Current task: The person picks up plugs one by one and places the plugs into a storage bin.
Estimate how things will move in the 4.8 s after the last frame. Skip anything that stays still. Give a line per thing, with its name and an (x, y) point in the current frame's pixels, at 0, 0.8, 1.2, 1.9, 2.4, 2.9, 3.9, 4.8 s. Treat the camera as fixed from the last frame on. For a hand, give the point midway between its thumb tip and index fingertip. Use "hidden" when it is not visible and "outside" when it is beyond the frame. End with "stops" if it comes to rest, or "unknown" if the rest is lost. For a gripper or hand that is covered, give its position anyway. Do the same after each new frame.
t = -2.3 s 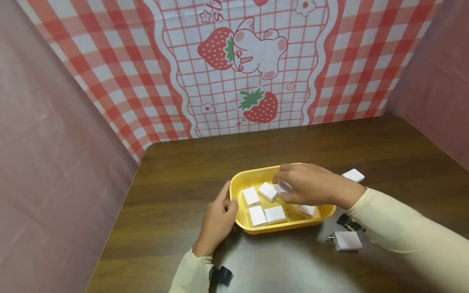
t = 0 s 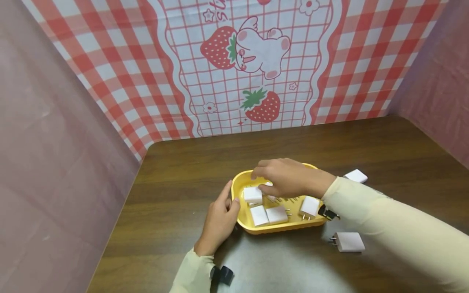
white plug adapter: hidden (346, 198) (346, 198) (346, 198) (344, 191) (342, 190) (341, 190) (338, 174)
right hand: (260, 184) (293, 173) (310, 173) (341, 176) (338, 188) (338, 190) (338, 190) (336, 174)

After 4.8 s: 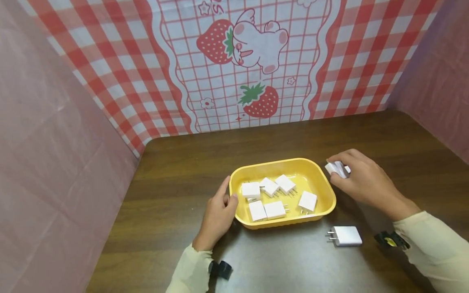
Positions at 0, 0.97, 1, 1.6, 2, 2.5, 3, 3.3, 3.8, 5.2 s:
white plug adapter: (336, 169) (293, 174) (291, 174) (273, 183) (272, 184) (277, 181) stops
right hand: (334, 169) (289, 178) (288, 178) (275, 186) (273, 185) (274, 182) (295, 171) (314, 166) (341, 169) (352, 175)

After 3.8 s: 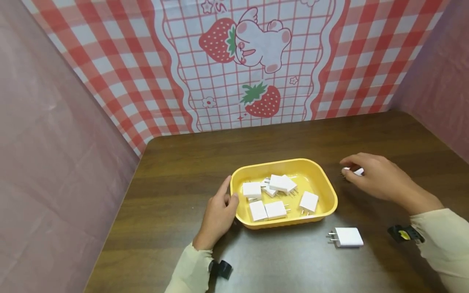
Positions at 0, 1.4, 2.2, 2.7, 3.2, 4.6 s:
white plug adapter: (356, 172) (353, 175) (356, 178) (357, 173) (351, 167) (298, 183)
right hand: (343, 169) (354, 176) (354, 179) (355, 173) (348, 167) (294, 186)

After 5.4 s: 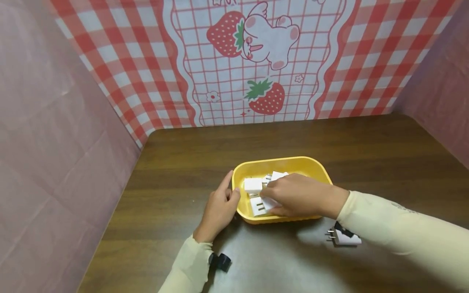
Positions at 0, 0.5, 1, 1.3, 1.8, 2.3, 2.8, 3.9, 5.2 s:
right hand: (269, 205) (261, 206) (261, 204) (263, 197) (290, 182) (316, 187) (333, 199) (338, 229) (335, 233)

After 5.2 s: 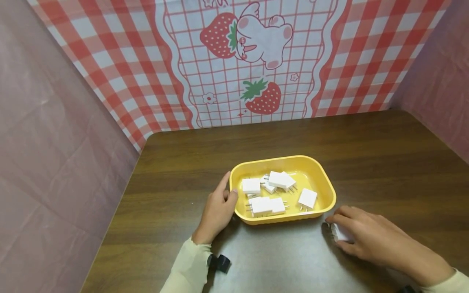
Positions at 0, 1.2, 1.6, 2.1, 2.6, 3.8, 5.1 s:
white plug adapter: (341, 232) (357, 215) (357, 204) (350, 195) (341, 190) (292, 195) hidden
right hand: (333, 231) (348, 215) (350, 204) (342, 195) (335, 190) (287, 196) unknown

